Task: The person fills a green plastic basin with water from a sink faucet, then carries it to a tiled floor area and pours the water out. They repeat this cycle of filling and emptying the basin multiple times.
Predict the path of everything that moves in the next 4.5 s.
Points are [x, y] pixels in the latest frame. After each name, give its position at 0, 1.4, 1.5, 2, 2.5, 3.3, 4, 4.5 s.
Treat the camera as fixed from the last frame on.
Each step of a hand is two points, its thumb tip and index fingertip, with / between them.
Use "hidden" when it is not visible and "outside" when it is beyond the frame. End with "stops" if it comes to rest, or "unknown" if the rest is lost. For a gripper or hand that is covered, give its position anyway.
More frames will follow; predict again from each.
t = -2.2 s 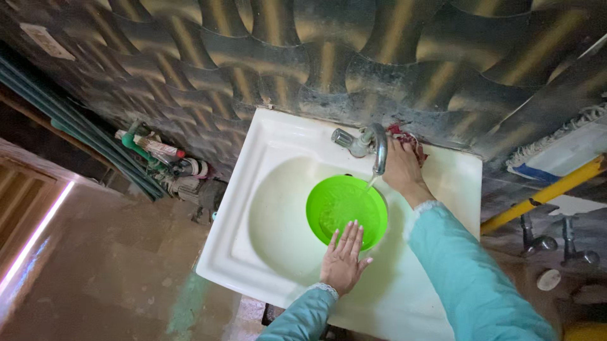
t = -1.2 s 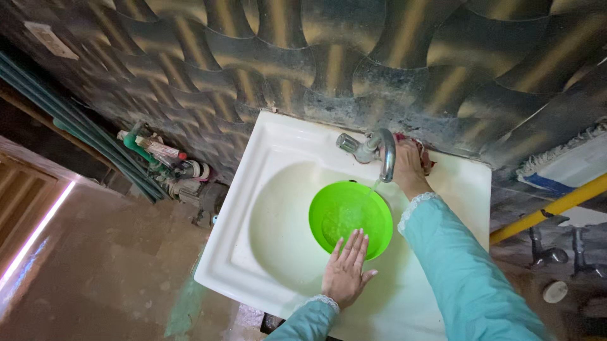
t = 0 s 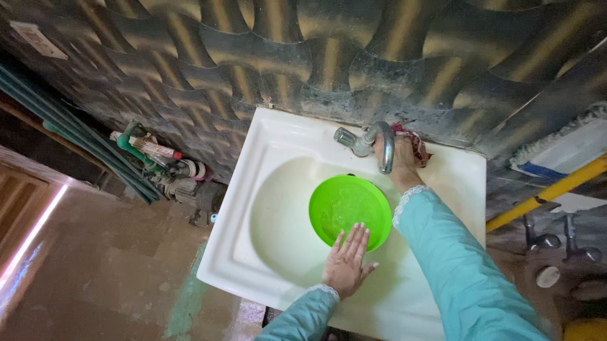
green plastic basin: [350, 213] [351, 219] [350, 221] [329, 228] [273, 293] outside outside hidden
left hand: [378, 265]/[366, 229] [335, 258]/[334, 262] [334, 262]/[334, 264] [319, 276]/[322, 257] outside/[281, 317] outside outside outside
right hand: [378, 137]/[382, 144] [361, 267]/[355, 253] [362, 269]/[355, 257] [354, 275]/[336, 259] outside/[292, 335] outside outside unknown

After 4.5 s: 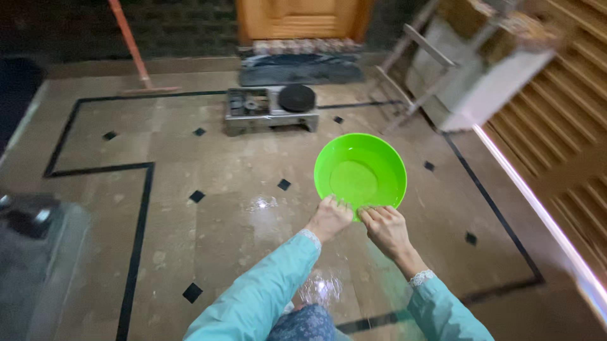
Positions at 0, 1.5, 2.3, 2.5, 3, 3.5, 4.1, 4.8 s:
green plastic basin: [360, 175] [104, 152] [13, 119] outside outside outside outside outside
left hand: [343, 212]/[344, 211] [124, 189]/[122, 184] [49, 155]/[41, 145] [28, 139]/[21, 132] [3, 109]/outside outside outside outside
right hand: [370, 223]/[361, 213] [145, 174]/[137, 174] [66, 133]/[42, 131] [45, 120]/[28, 119] [9, 87]/outside outside outside outside

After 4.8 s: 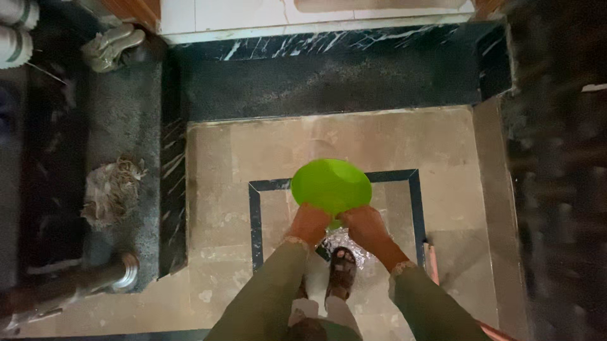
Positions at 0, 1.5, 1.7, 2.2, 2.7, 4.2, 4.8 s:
green plastic basin: [331, 188] [338, 149] [332, 145] [307, 148] [254, 144] [198, 143] [205, 164]
left hand: [318, 221]/[331, 209] [328, 181]/[330, 179] [322, 181]/[328, 175] [303, 185]/[309, 180] [269, 166]/[261, 152] [232, 190]/[232, 170] [236, 216]/[236, 202]
right hand: [353, 220]/[340, 216] [354, 182]/[345, 175] [354, 179]/[340, 174] [333, 176]/[321, 167] [264, 151]/[257, 144] [252, 165]/[232, 157] [282, 194]/[261, 193]

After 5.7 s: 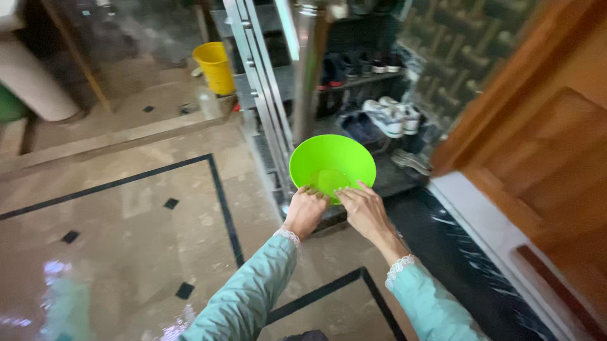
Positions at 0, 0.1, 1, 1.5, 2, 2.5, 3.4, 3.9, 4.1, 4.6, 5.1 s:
green plastic basin: [332, 168] [307, 162] [144, 130] [63, 94] outside outside outside outside outside outside outside
left hand: [318, 208]/[323, 203] [295, 204]/[300, 199] [150, 172]/[152, 158] [77, 132]/[74, 114] [17, 104]/[12, 87] outside outside outside outside outside outside
right hand: [350, 203]/[338, 192] [327, 198]/[314, 186] [184, 162]/[158, 147] [107, 117]/[79, 107] [38, 88]/[9, 77] outside outside outside outside outside outside

